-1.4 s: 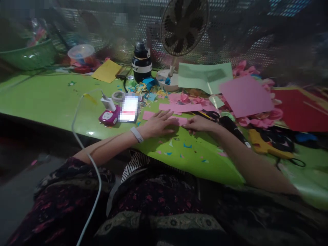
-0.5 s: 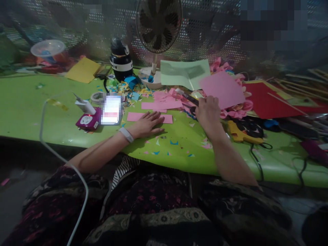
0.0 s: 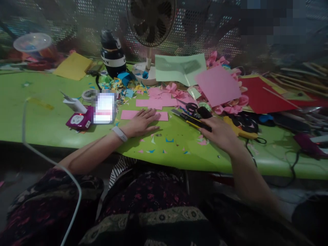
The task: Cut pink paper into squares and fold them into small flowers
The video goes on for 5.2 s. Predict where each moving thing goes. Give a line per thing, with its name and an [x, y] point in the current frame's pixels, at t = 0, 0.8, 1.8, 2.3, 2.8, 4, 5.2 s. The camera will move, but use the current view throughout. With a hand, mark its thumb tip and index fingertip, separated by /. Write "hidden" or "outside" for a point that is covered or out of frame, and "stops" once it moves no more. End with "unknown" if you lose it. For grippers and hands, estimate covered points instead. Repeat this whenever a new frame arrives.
folded pink paper strip: [145, 115] [145, 115] [145, 115] [145, 115] [149, 114] [149, 115] [152, 112]
yellow and black utility knife: [194, 122] [186, 123] [182, 124] [180, 123] [181, 122] [177, 123] [172, 120]
left hand: [159, 128]/[160, 115] [158, 129]/[160, 115] [159, 130]/[162, 115] [158, 129]/[161, 114] [166, 129]/[165, 113] [156, 131]/[159, 114] [161, 129]/[159, 112]
right hand: [197, 126]/[195, 122] [190, 128]/[183, 121] [179, 128]/[176, 118] [178, 127]/[175, 119] [181, 124]/[178, 118] [178, 126]/[174, 120] [175, 125]/[171, 118]

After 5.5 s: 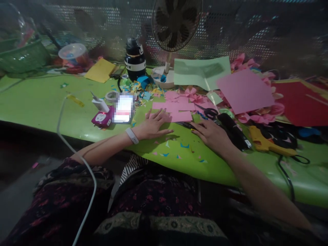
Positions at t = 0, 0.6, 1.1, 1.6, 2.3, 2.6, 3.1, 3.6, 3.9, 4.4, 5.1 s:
yellow and black utility knife: [188, 126] [184, 127] [181, 126] [183, 126] [180, 128] [176, 126] [175, 126] [168, 126] [166, 126] [163, 127] [202, 110]
left hand: [173, 132]/[171, 116] [170, 134]/[168, 116] [170, 134]/[169, 116] [171, 133]/[171, 115] [159, 135]/[163, 118] [160, 135]/[163, 118] [155, 127]/[157, 116] [156, 130]/[158, 116] [156, 129]/[157, 116] [156, 128]/[157, 113] [154, 125]/[151, 120]
right hand: [193, 130]/[188, 123] [188, 131]/[185, 125] [185, 131]/[182, 125] [184, 130]/[182, 124] [182, 131]/[179, 125] [178, 130]/[175, 125] [177, 130]/[174, 124] [172, 130]/[169, 124] [169, 130]/[165, 125] [165, 132]/[160, 126] [200, 112]/[198, 108]

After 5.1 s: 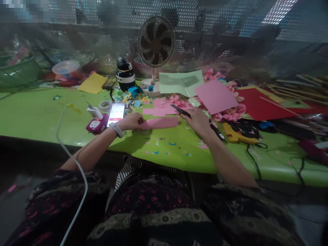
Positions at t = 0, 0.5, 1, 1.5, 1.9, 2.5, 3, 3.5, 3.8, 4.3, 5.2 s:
folded pink paper strip: [159, 124] [163, 114] [157, 113] [154, 114] [154, 113] [158, 106] [161, 107] [163, 111] [163, 110] [162, 117] [157, 108]
pink paper strip: [159, 111] [159, 111] [159, 111] [159, 111] [155, 106] [159, 99] [163, 99] [163, 102] [162, 101] [162, 104] hidden
yellow and black utility knife: [183, 112] [183, 100] [181, 101] [210, 108] [213, 119] stops
left hand: [145, 128]/[142, 124] [150, 113]/[147, 109] [152, 115]/[150, 110] [150, 114]/[148, 103] [150, 109]/[150, 100] [155, 104]/[154, 89] [153, 113]/[156, 99] [153, 118]/[161, 108] [151, 118]/[159, 110] [150, 120]/[157, 113] [157, 103]/[157, 100]
right hand: [183, 114]/[182, 111] [181, 101]/[181, 101] [178, 103]/[179, 103] [209, 111]/[209, 108] [209, 111]/[209, 108] [164, 97]/[162, 103] [167, 98]/[166, 101] [174, 98]/[172, 100] [171, 100]/[172, 100] [166, 103]/[169, 104] [156, 117]/[151, 116]

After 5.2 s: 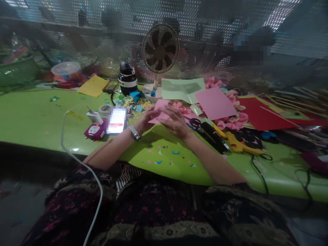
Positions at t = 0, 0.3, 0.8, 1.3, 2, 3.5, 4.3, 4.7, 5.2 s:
folded pink paper strip: [160, 115] [153, 109] [166, 111] [167, 114] [167, 115] [164, 105] [154, 107] [151, 109] [150, 107]
left hand: [160, 109]/[161, 106] [158, 104]/[159, 105] [168, 119]/[169, 114] [170, 119]/[171, 117] [170, 119]/[171, 118] [166, 118]/[162, 121] [158, 114]/[156, 117] [155, 120]/[154, 124] [156, 117]/[153, 122]
right hand: [159, 124]/[154, 122] [156, 123]/[153, 124] [168, 108]/[170, 104] [168, 106]/[169, 110] [168, 106]/[169, 110] [163, 111]/[170, 119] [183, 115]/[185, 118] [193, 123]/[192, 120] [183, 117]/[183, 117]

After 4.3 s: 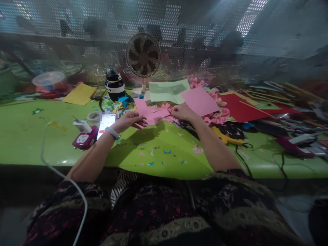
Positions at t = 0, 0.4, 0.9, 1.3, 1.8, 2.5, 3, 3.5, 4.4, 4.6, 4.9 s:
folded pink paper strip: [141, 110] [139, 112] [138, 111] [144, 120] [143, 123] [142, 120] [136, 117] [142, 119] [146, 111] [147, 113] [154, 117]
black-handled scissors: [182, 123] [182, 123] [182, 123] [182, 123] [182, 123] [183, 120] [185, 110] [164, 112] [167, 112] stops
left hand: [146, 117]/[145, 120] [144, 122]/[143, 126] [144, 120]/[143, 125] [144, 120]/[144, 122] [142, 117]/[137, 122] [142, 118]/[138, 119] [138, 113]/[131, 118] [142, 115]/[136, 118] [147, 112]/[144, 114] [150, 114]/[148, 115] [156, 121]/[154, 120]
right hand: [171, 115]/[173, 117] [181, 122]/[180, 119] [170, 117]/[171, 117] [143, 128]/[151, 130] [187, 111]/[188, 113] [181, 123]/[183, 121] [190, 109]/[188, 107] [170, 118]/[171, 111] [161, 121]/[167, 115] [160, 120]/[167, 114] [161, 120]/[168, 112]

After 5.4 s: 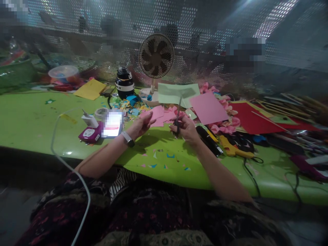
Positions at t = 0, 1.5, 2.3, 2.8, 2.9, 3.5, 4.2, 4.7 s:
folded pink paper strip: [152, 115] [155, 115] [154, 115] [154, 115] [154, 115] [159, 118] [160, 131] [156, 136]
black-handled scissors: [178, 120] [172, 125] [171, 124] [171, 125] [171, 124] [176, 121] [178, 134] [178, 137]
left hand: [154, 113]/[152, 114] [157, 119]/[158, 118] [156, 119]/[158, 117] [158, 120]/[158, 119] [158, 120]/[158, 119] [161, 123]/[160, 122] [163, 132]/[160, 131] [162, 127]/[158, 128]
right hand: [168, 128]/[172, 121] [175, 124]/[165, 130] [173, 123]/[164, 129] [171, 125]/[163, 130] [172, 124]/[163, 129] [171, 123]/[169, 124] [177, 136]/[177, 133] [166, 127]/[172, 129]

